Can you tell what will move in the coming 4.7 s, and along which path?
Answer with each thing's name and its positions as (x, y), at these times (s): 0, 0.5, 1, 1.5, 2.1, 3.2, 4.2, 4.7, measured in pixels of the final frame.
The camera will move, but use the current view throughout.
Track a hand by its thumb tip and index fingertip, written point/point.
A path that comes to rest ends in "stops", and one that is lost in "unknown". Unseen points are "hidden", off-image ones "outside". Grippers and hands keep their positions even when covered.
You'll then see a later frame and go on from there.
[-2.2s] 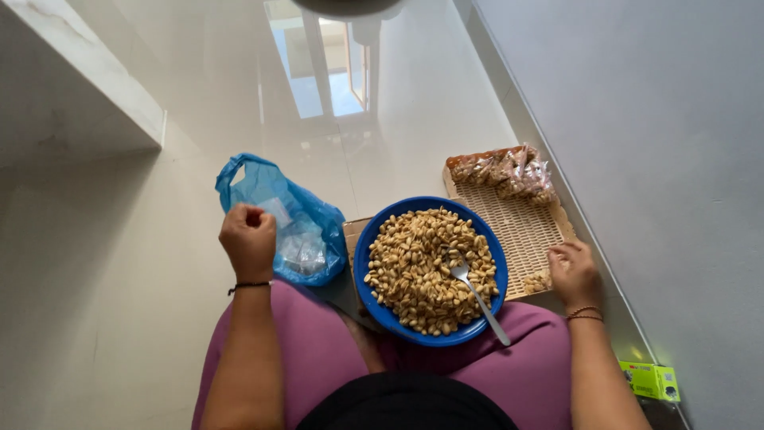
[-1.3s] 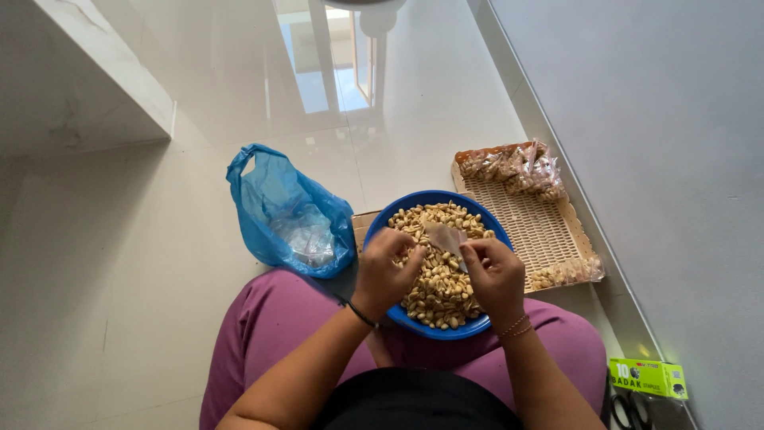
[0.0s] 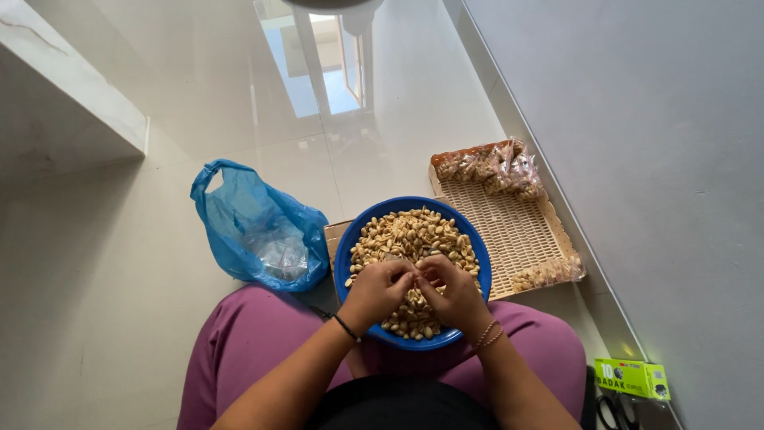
small clear plastic pouch: (415, 270) (408, 273) (414, 280) (386, 246) (387, 247) (429, 249) (425, 259) (423, 260)
metal spoon: hidden hidden hidden (464, 300) (470, 258) (489, 227) (461, 249) (469, 259)
left hand: (412, 271)/(418, 276) (406, 291)/(408, 263) (427, 286)/(413, 266) (413, 258)/(391, 235) (413, 252)/(395, 243) (438, 261)/(410, 249) (445, 274)/(428, 250) (442, 273)/(424, 255)
right hand: (417, 279)/(418, 267) (422, 281)/(412, 277) (416, 291)/(414, 284) (467, 341)/(481, 304) (496, 249)/(480, 254) (516, 206)/(498, 219) (467, 240)/(463, 240) (481, 257)/(477, 259)

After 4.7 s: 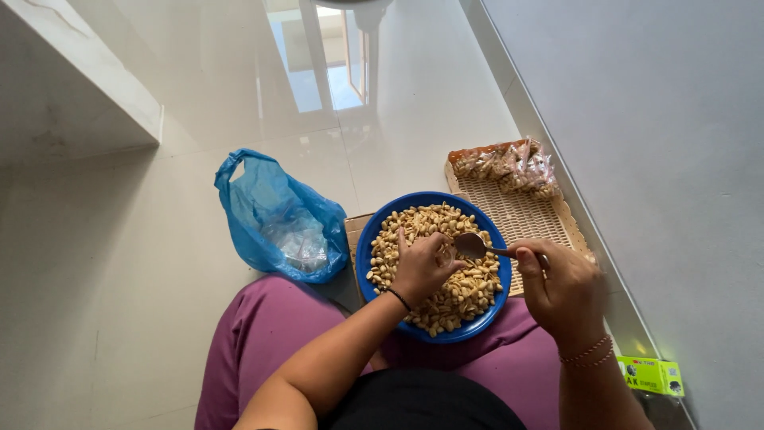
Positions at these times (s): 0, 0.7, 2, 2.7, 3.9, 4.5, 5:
small clear plastic pouch: (446, 252) (447, 255) (440, 253) (437, 234) (433, 240) (436, 239) (440, 239)
metal spoon: (498, 251) (494, 265) (527, 260) (534, 257) (516, 249) (542, 239) (520, 238)
left hand: (466, 266)/(448, 247) (470, 266)/(452, 253) (460, 262)/(444, 244) (463, 238)/(439, 233) (460, 240)/(444, 237) stops
right hand: (521, 247)/(513, 250) (524, 276)/(511, 272) (558, 261)/(546, 259) (577, 250)/(556, 253) (549, 238)/(534, 246) (594, 228)/(567, 234) (576, 226)/(550, 231)

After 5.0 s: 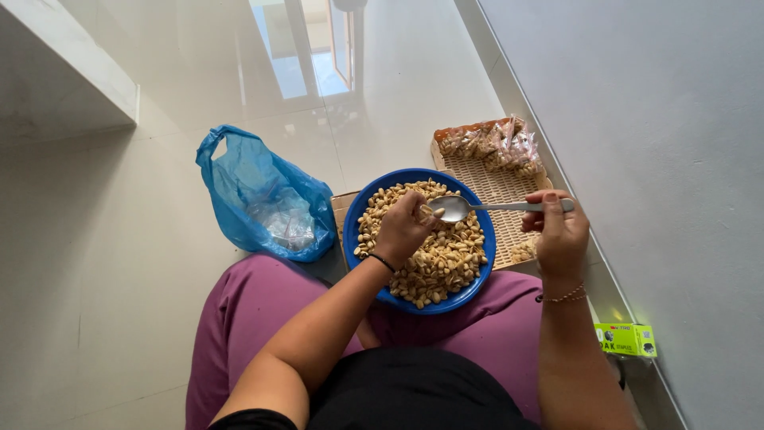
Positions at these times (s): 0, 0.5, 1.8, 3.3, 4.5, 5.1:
small clear plastic pouch: (425, 214) (423, 212) (433, 222) (462, 232) (548, 208) (514, 201)
metal spoon: (501, 207) (473, 254) (464, 267) stops
left hand: (440, 218)/(424, 208) (439, 220)/(428, 207) (435, 226)/(435, 215) (446, 222)/(449, 220) (368, 188)/(369, 181) (350, 192)/(343, 184)
right hand: (555, 194)/(530, 200) (488, 266)/(488, 258) (439, 223)/(441, 218) (445, 234)/(448, 234) (520, 248)/(527, 258) (539, 253)/(537, 276)

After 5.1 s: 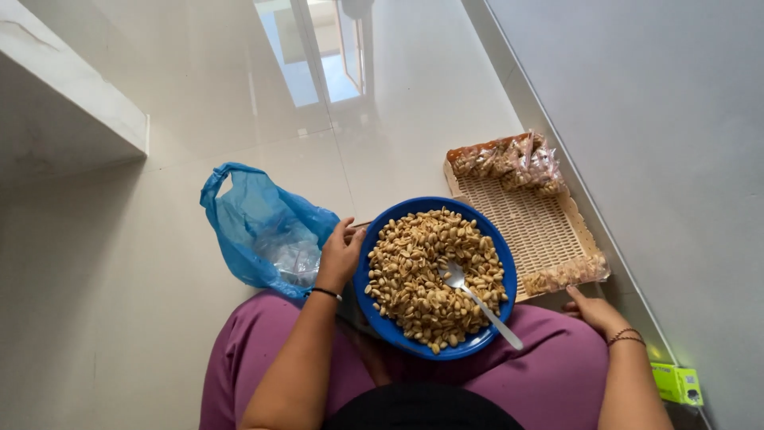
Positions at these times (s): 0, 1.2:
left hand: (362, 230)/(354, 219) (362, 265)/(341, 261)
right hand: (566, 286)/(563, 309) (506, 263)/(485, 286)

